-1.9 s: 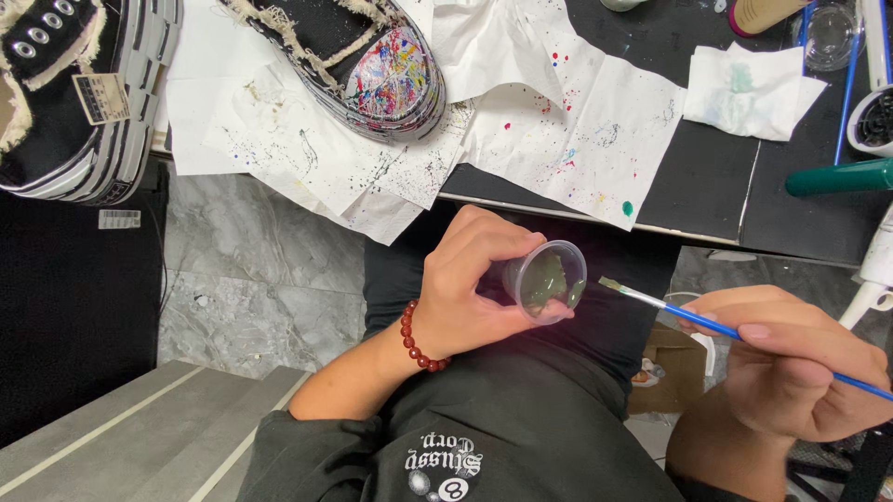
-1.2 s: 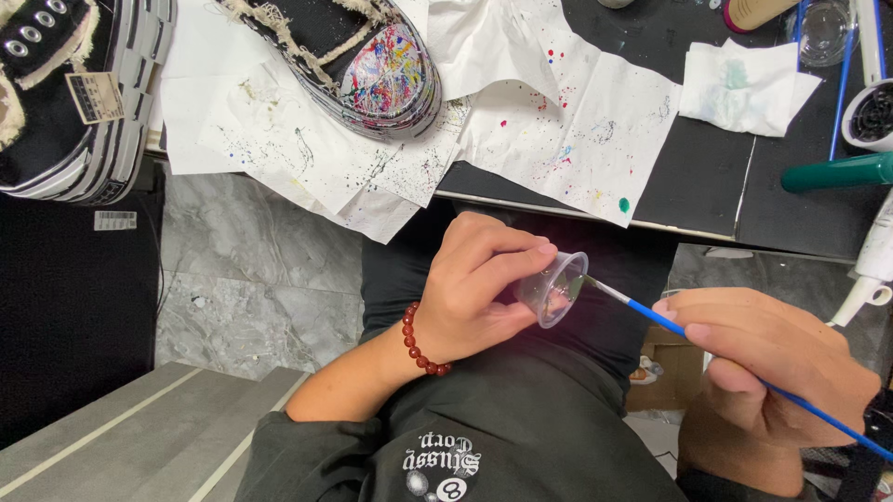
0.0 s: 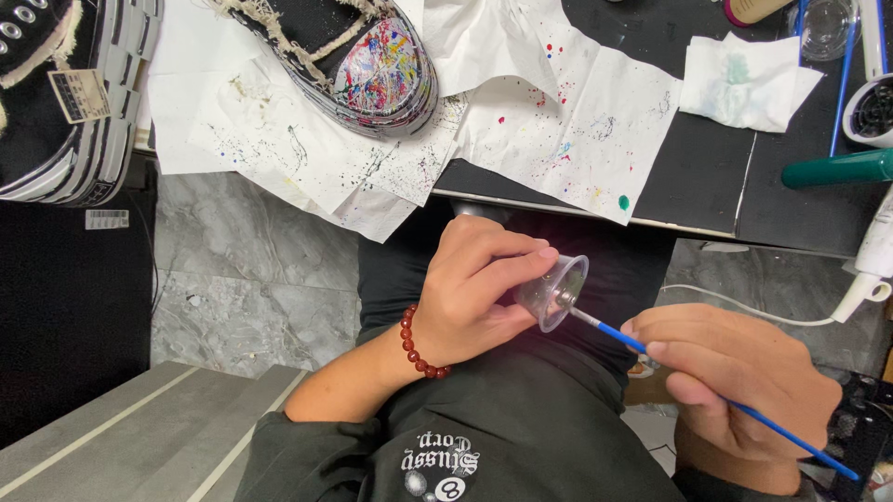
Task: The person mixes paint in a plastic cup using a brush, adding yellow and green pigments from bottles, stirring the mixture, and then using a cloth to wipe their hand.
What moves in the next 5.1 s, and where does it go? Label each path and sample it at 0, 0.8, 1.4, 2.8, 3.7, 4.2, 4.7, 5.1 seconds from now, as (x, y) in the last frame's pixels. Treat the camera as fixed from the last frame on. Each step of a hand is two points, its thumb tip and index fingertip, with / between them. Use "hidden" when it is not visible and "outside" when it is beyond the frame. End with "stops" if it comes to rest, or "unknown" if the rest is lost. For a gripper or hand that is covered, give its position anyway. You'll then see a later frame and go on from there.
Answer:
clear plastic cup of green paint: (553, 291) (557, 291) (557, 291) (566, 257) (725, 18) (736, 10) stops
blue-handled flat paintbrush: (705, 388) (706, 377) (718, 348) (785, 302) (885, 10) outside (842, 136) (821, 143)
black frayed sneaker with paint-splattered toe: (328, 46) (328, 46) (328, 46) (328, 46) (328, 46) (328, 46) outside outside
left hand: (550, 291)/(548, 256) (555, 288)/(544, 252) (556, 295)/(546, 252) (573, 283)/(563, 210) (723, 85)/outside (669, 138)/(672, 58) outside outside
right hand: (661, 369)/(655, 338) (652, 353)/(651, 326) (709, 336)/(678, 311) (829, 293)/(782, 282) outside outside outside/(851, 150) (889, 159)/(820, 156)

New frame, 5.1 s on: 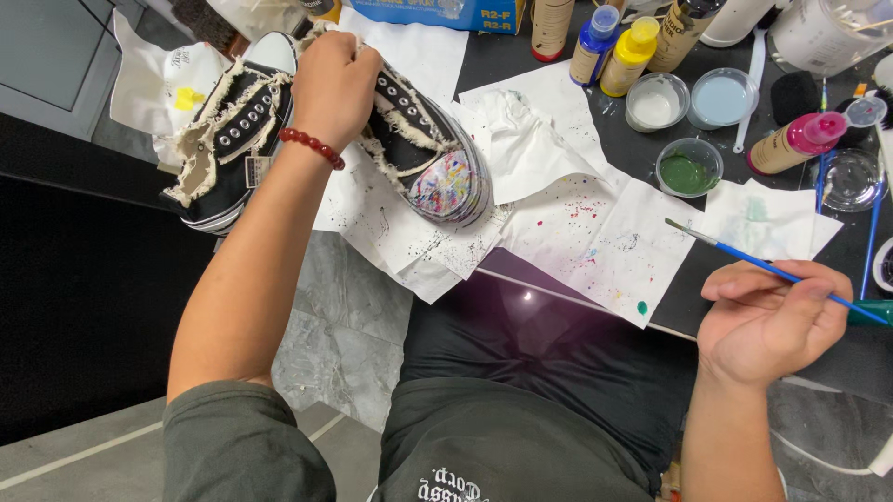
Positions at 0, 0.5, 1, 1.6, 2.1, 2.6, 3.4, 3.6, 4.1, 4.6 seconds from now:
blue-handled flat paintbrush: (774, 271) (770, 266) (773, 266) (771, 260) (775, 264) (773, 260) (629, 318) (604, 324) (534, 316) (488, 322)
black frayed sneaker with paint-splattered toe: (405, 125) (336, 111) (347, 126) (387, 153) (417, 148) (414, 159) (383, 114) (410, 129) (385, 153) (372, 203)
left hand: (366, 54)/(352, 75) (286, 55)/(292, 68) (292, 88)/(310, 75) (347, 146)/(358, 125) (345, 135)/(352, 129) (347, 103)/(355, 94) (312, 82)/(313, 70) (350, 120)/(356, 104) (326, 149)/(324, 129) (465, 336)/(456, 302)
right hand: (825, 290)/(778, 281) (824, 287)/(773, 279) (822, 284)/(771, 278) (823, 277)/(775, 276) (832, 277)/(778, 278) (827, 274)/(780, 274) (679, 385)/(648, 354) (620, 364)/(608, 344) (540, 326)/(539, 312) (495, 324)/(496, 316)

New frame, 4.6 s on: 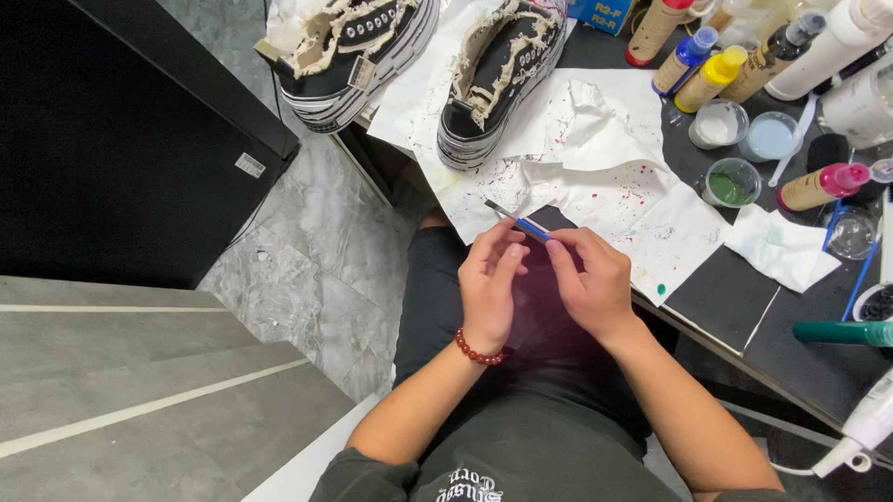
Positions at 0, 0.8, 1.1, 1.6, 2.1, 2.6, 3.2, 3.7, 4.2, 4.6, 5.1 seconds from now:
blue-handled flat paintbrush: (547, 238) (625, 224) (670, 205) (653, 197) (673, 170) (623, 126) (660, 118) (587, 233) (548, 190) (539, 205) (540, 204)
left hand: (517, 249)/(514, 221) (545, 265)/(542, 230) (556, 294)/(560, 278) (559, 309)/(564, 296) (552, 314)/(558, 302) (546, 328)/(551, 314) (537, 327)/(542, 312) (562, 264)/(555, 213) (542, 245)/(521, 199) (522, 245)/(498, 197) (537, 277)/(512, 229)
right hand: (554, 241)/(556, 234) (622, 233)/(628, 229) (680, 213)/(684, 213) (657, 206)/(660, 203) (683, 181)/(684, 176) (653, 127)/(655, 126) (695, 117)/(687, 115) (595, 230)/(591, 219) (554, 195)/(555, 190) (547, 208)/(546, 202) (546, 209)/(547, 205)

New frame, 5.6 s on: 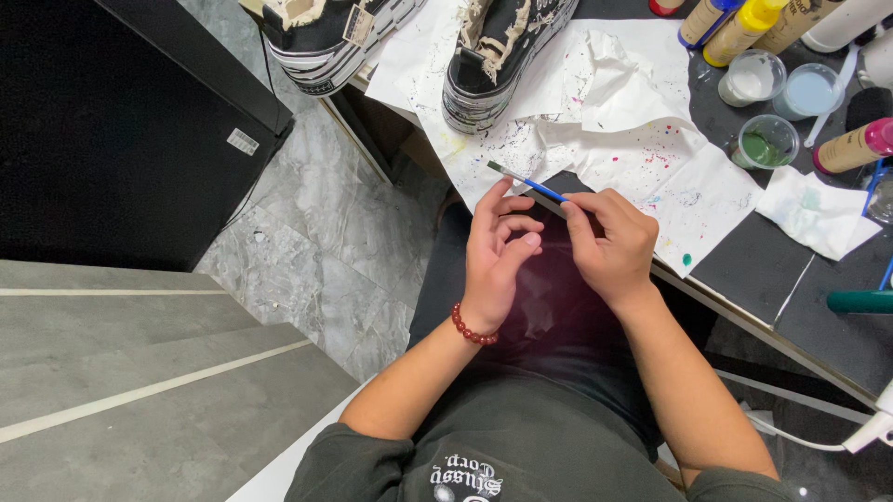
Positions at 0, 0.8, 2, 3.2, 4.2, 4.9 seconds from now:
blue-handled flat paintbrush: (561, 199) (557, 200) (551, 181) (545, 197) (524, 215) (512, 216)
left hand: (533, 242)/(511, 185) (531, 241)/(510, 183) (527, 247)/(511, 198) (530, 267)/(512, 219) (498, 251)/(477, 199) (484, 247)/(466, 194)
right hand: (568, 202)/(570, 198) (564, 203)/(565, 200) (558, 188)/(559, 186) (551, 201)/(553, 199) (533, 218)/(535, 216) (519, 221)/(523, 219)

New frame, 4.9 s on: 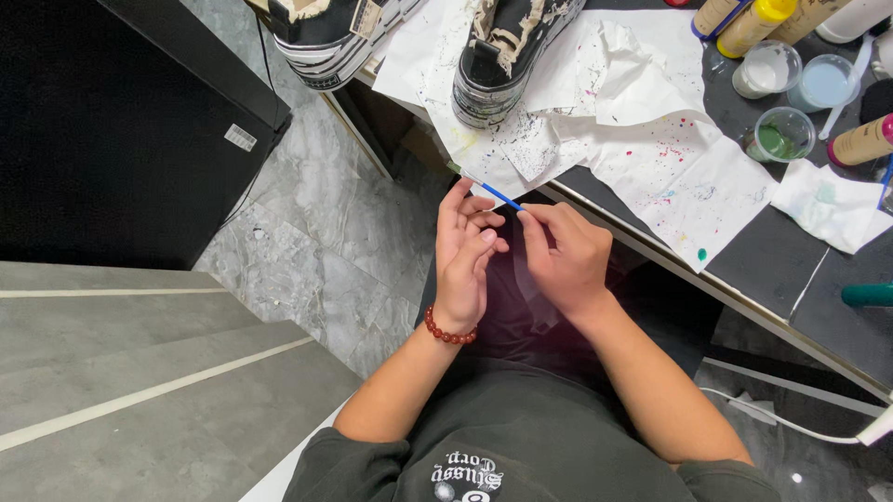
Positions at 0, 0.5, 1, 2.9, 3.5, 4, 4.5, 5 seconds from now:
blue-handled flat paintbrush: (518, 208) (537, 193) (566, 223) (693, 247) (690, 236) (691, 239) (693, 248) (646, 257)
black frayed sneaker with paint-splattered toe: (512, 42) (512, 42) (512, 42) hidden outside (565, 8) (587, 42) (573, 57)
left hand: (489, 239)/(472, 185) (551, 251)/(521, 182) (495, 203)/(475, 170) unknown
right hand: (525, 212)/(529, 211) (538, 200)/(540, 198) (569, 229)/(571, 226) (697, 256)/(683, 251) (694, 248)/(679, 245) (696, 246)/(681, 243) (696, 257)/(683, 253) (647, 270)/(648, 267)

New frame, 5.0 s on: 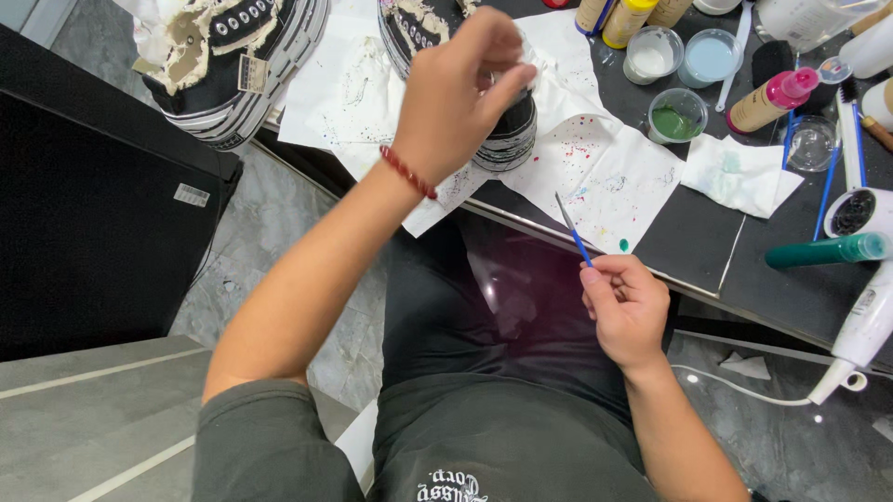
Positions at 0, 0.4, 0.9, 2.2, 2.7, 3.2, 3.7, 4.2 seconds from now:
blue-handled flat paintbrush: (586, 257) (549, 262) (529, 246) (526, 256) (530, 250) (531, 237) (510, 256) (538, 252)
left hand: (517, 71)/(499, 55) (508, 254)/(506, 222) (503, 281)/(486, 256) (492, 268)/(494, 211) (488, 282)/(487, 241) (495, 298)/(491, 272) (472, 272)/(476, 223) (467, 291)/(471, 274)
right hand: (589, 270)/(589, 266) (546, 265)/(555, 263) (527, 245)/(532, 243) (525, 258)/(531, 258) (531, 260)/(537, 261) (528, 251)/(533, 252) (511, 257)/(517, 257) (535, 256)/(542, 258)

